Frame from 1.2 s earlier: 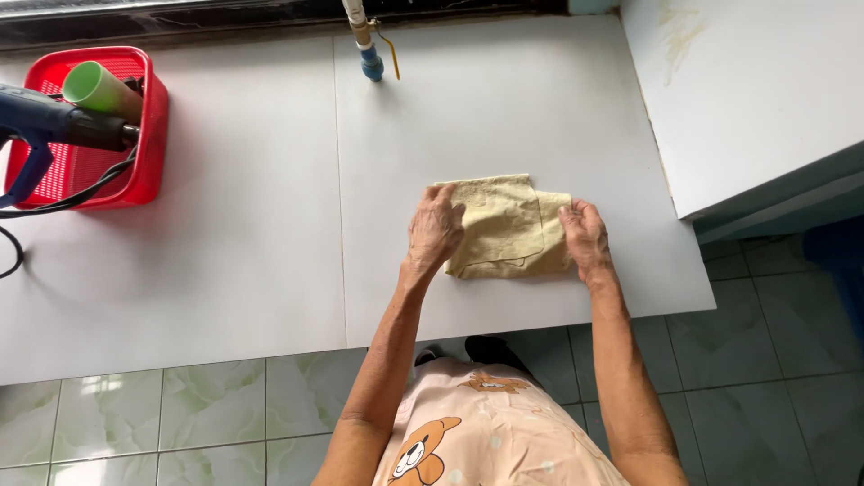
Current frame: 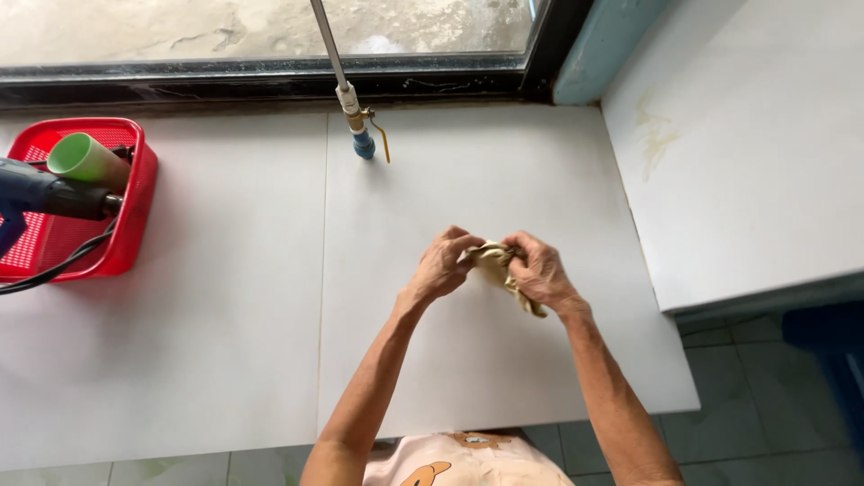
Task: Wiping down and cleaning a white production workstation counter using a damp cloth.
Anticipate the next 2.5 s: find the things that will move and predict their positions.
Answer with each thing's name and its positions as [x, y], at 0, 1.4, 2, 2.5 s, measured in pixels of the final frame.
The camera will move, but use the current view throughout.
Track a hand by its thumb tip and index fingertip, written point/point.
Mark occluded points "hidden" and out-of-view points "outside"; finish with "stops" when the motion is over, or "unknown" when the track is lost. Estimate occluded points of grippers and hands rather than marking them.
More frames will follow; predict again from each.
pale yellow cloth: [502, 269] [429, 101] [401, 116] [503, 112]
left hand: [463, 255]/[480, 236] [399, 78]/[409, 64] [410, 79]/[417, 66] [464, 144]/[479, 126]
right hand: [516, 259]/[502, 249] [440, 109]/[427, 102] [388, 137]/[388, 128] [506, 123]/[495, 118]

